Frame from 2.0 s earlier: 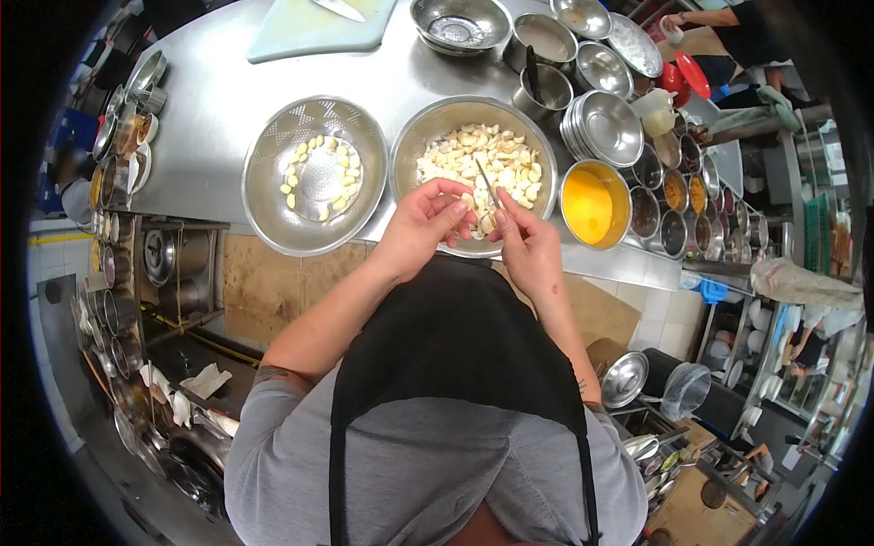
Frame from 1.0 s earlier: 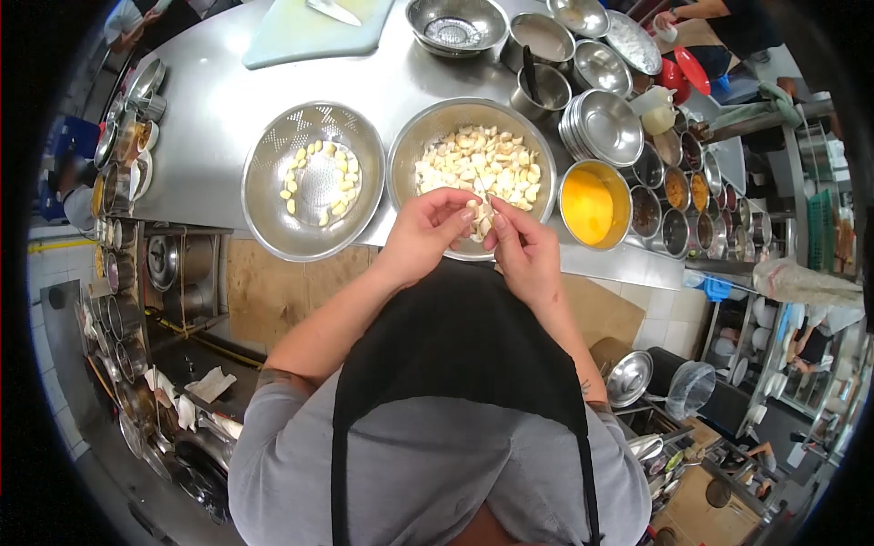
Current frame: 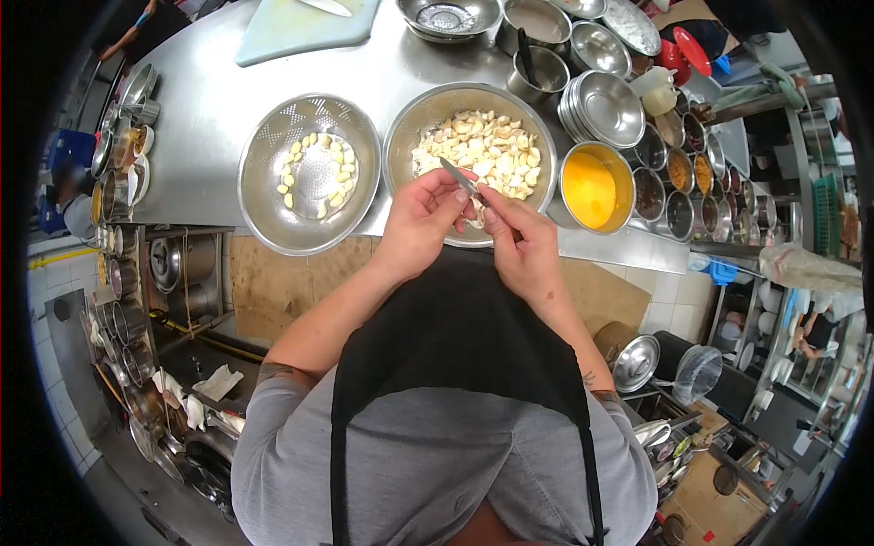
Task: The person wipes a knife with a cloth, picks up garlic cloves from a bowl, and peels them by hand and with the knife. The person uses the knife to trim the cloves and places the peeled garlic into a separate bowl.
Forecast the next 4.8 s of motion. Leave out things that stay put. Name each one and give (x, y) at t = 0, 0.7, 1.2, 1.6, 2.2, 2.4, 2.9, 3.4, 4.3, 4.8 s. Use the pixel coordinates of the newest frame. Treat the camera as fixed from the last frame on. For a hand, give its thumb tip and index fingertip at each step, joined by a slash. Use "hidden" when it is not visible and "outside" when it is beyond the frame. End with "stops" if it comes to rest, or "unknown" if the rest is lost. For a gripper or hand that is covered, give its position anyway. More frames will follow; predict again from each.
small paring knife: (468, 187) (498, 176) (486, 185) (468, 204) (469, 196) (466, 196) (475, 189) (493, 180) (518, 179) (523, 188)
left hand: (466, 196)/(475, 181) (460, 200)/(472, 171) (463, 194)/(469, 170) (454, 199)/(469, 176) (458, 192)/(471, 172) (459, 191)/(472, 171) (469, 200)/(480, 172) (458, 206)/(468, 175) (432, 183)/(436, 171) (447, 196)/(450, 188)
right hand: (488, 215)/(484, 189) (508, 204)/(504, 182) (497, 214)/(498, 186) (484, 227)/(484, 190) (489, 220)/(487, 186) (487, 217)/(489, 184) (493, 215)/(491, 190) (503, 205)/(500, 188) (523, 200)/(520, 185) (523, 205)/(520, 189)

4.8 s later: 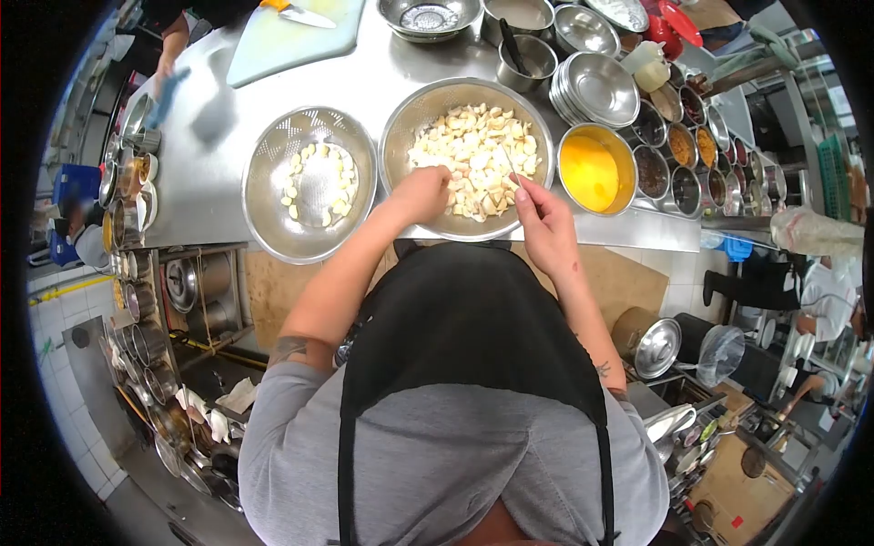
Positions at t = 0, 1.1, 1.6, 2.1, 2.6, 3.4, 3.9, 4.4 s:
small paring knife: (516, 176) (468, 181) (465, 189) (463, 198) (458, 197) (462, 189) (472, 196) (478, 175)
garlic clove: hidden (470, 194) (471, 193) (475, 195) (475, 204) (466, 212) (463, 220) (464, 209)
left hand: (445, 192)/(448, 184) (468, 194)/(481, 199) (470, 200)/(482, 206) (474, 206)/(485, 214) (473, 218)/(478, 224) (460, 212)/(474, 200) (462, 229)/(472, 206) (461, 223)/(468, 196)
right hand: (518, 193)/(514, 178) (483, 205)/(480, 180) (482, 209)/(476, 182) (482, 217)/(480, 189) (477, 217)/(475, 200) (482, 211)/(477, 216) (480, 202)/(476, 204) (487, 189)/(482, 180)

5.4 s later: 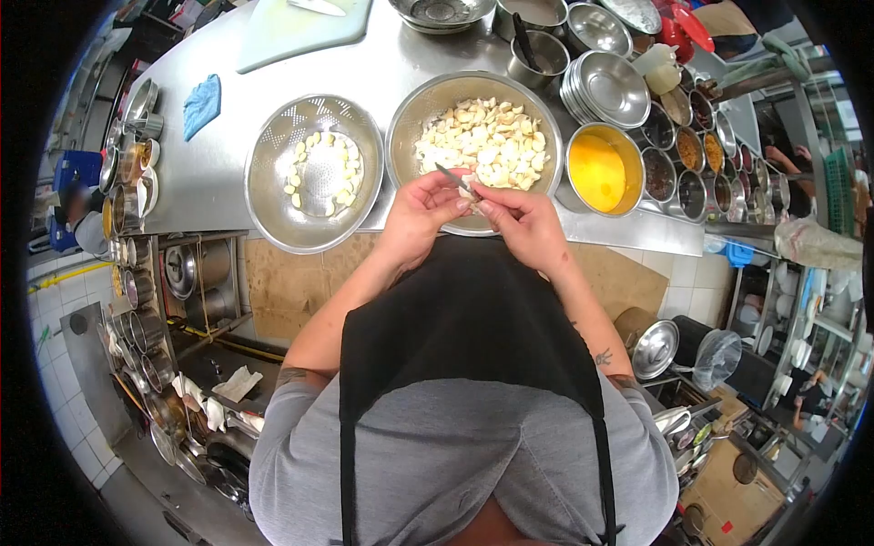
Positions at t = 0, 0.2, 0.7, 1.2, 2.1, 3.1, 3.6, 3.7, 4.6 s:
small paring knife: (467, 188) (472, 182) (489, 176) (471, 187) (473, 188) (478, 186) (496, 172) (513, 165) (469, 186)
left hand: (465, 201)/(467, 173) (465, 200)/(466, 169) (468, 202)/(471, 177) (470, 203)/(466, 184) (464, 197)/(463, 186) (465, 200)/(463, 174) (463, 201)/(467, 179) (455, 193)/(463, 175) (447, 175)/(453, 175)
right hand: (484, 208)/(474, 188) (486, 202)/(475, 184) (496, 194)/(487, 175) (485, 208)/(474, 185) (486, 211)/(480, 179) (486, 204)/(474, 193) (500, 187)/(494, 170) (518, 176)/(511, 157) (486, 210)/(486, 168)

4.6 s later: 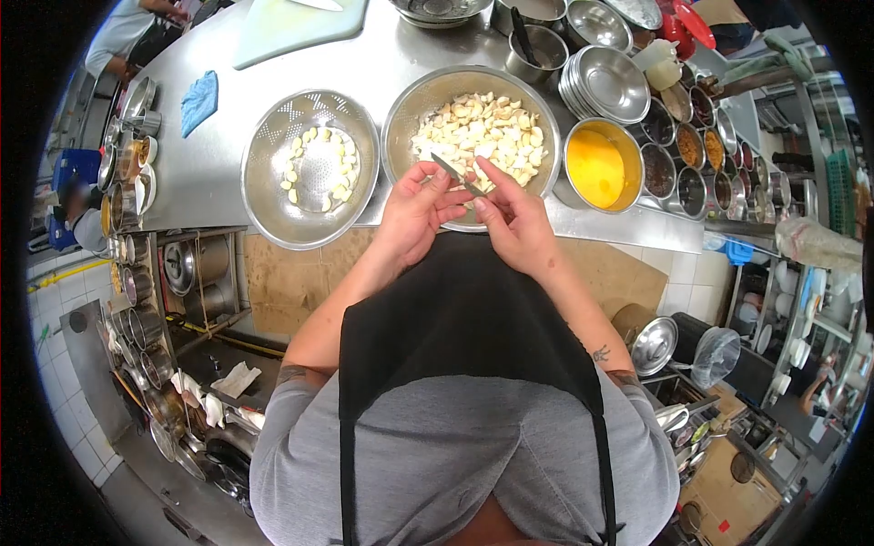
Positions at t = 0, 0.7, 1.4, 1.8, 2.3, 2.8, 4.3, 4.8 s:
small paring knife: (464, 182) (479, 164) (501, 163) (503, 168) (505, 163) (469, 186) hidden (481, 173)
garlic clove: (452, 182) (462, 182) (328, 166) hidden hidden hidden hidden hidden
garlic clove: hidden hidden hidden hidden hidden (466, 187) (470, 213) (476, 207)
left hand: (442, 171)/(447, 170) (453, 182)/(467, 167) (335, 170)/(333, 157) (443, 193)/(446, 189) (456, 183)/(459, 174) (468, 190)/(477, 200) (472, 223)/(481, 203) (463, 213)/(477, 195)
right hand: (481, 206)/(481, 163) (496, 190)/(488, 169) (510, 185)/(510, 163) (508, 182)/(506, 158) (511, 188)/(512, 164) (485, 208)/(476, 180) (485, 211)/(473, 210) (495, 188)/(481, 189)

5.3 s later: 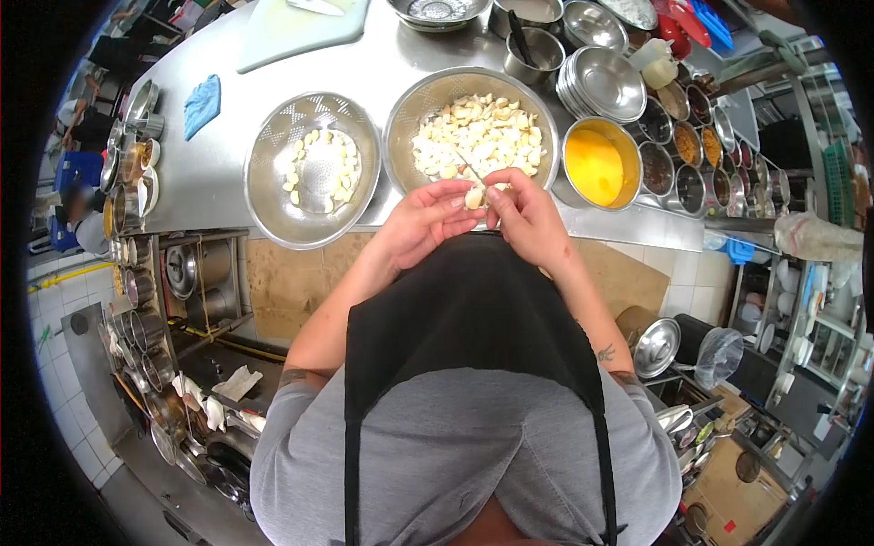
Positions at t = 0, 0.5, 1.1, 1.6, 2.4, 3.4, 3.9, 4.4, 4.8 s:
small paring knife: (478, 177) (469, 187) (465, 195) (463, 185) (461, 185) (461, 175) (462, 172) (467, 160) (476, 164)
garlic clove: (474, 198) (461, 189) (462, 185) (460, 186) (459, 177) (455, 178) (457, 178) (460, 172) (462, 168)
left hand: (456, 201)/(470, 186) (455, 199)/(456, 176) (457, 196)/(451, 177) (455, 199)/(450, 177) (452, 190)/(444, 175) (446, 181)/(450, 169) (449, 184)/(455, 171) (453, 173)/(457, 161) (456, 176)/(464, 161)
right hand: (491, 195)/(485, 189) (487, 205)/(479, 187) (483, 216)/(471, 186) (480, 205)/(470, 186) (475, 203)/(468, 173) (476, 194)/(468, 165) (473, 191)/(462, 170) (483, 176)/(468, 173) (481, 173)/(470, 161)

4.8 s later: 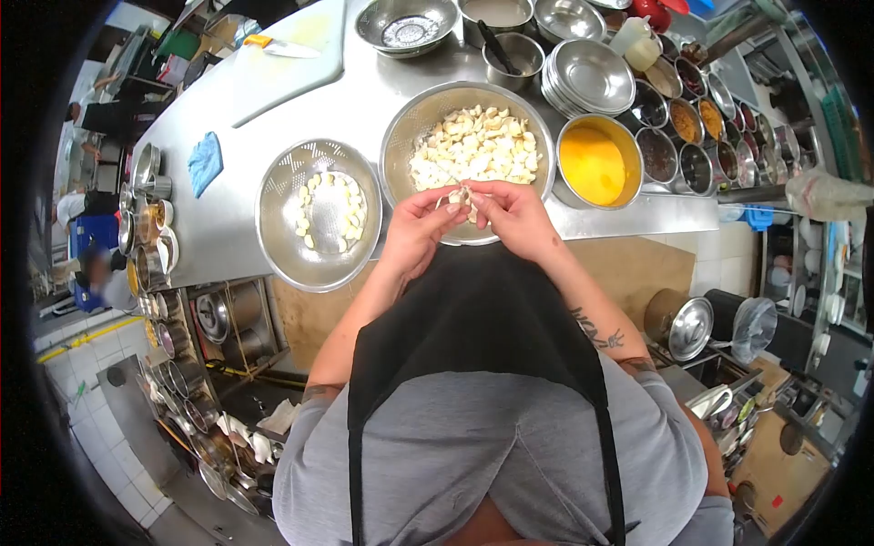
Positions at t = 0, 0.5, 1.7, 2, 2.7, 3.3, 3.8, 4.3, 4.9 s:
small paring knife: (468, 191) hidden (520, 172) (525, 179) (511, 174) (496, 169) (461, 198) (468, 196) (472, 185)
garlic clove: (456, 197) (460, 183) (486, 176) (468, 180) (469, 191) (451, 175) (454, 185) stops
left hand: (451, 206)/(457, 189) (447, 187)/(456, 172) (479, 178)/(481, 162) (472, 182)/(466, 175) (472, 191)/(471, 183) (450, 184)/(446, 166) (450, 198)/(448, 172) (457, 200)/(455, 178) (454, 198)/(453, 178)
right hand: (474, 199)/(462, 188) (497, 187)/(505, 155) (533, 190)/(522, 171) (529, 187)/(520, 175) (535, 188)/(530, 177) (511, 190)/(502, 172) (487, 221)/(476, 172) (489, 221)/(479, 186) (492, 207)/(476, 186)

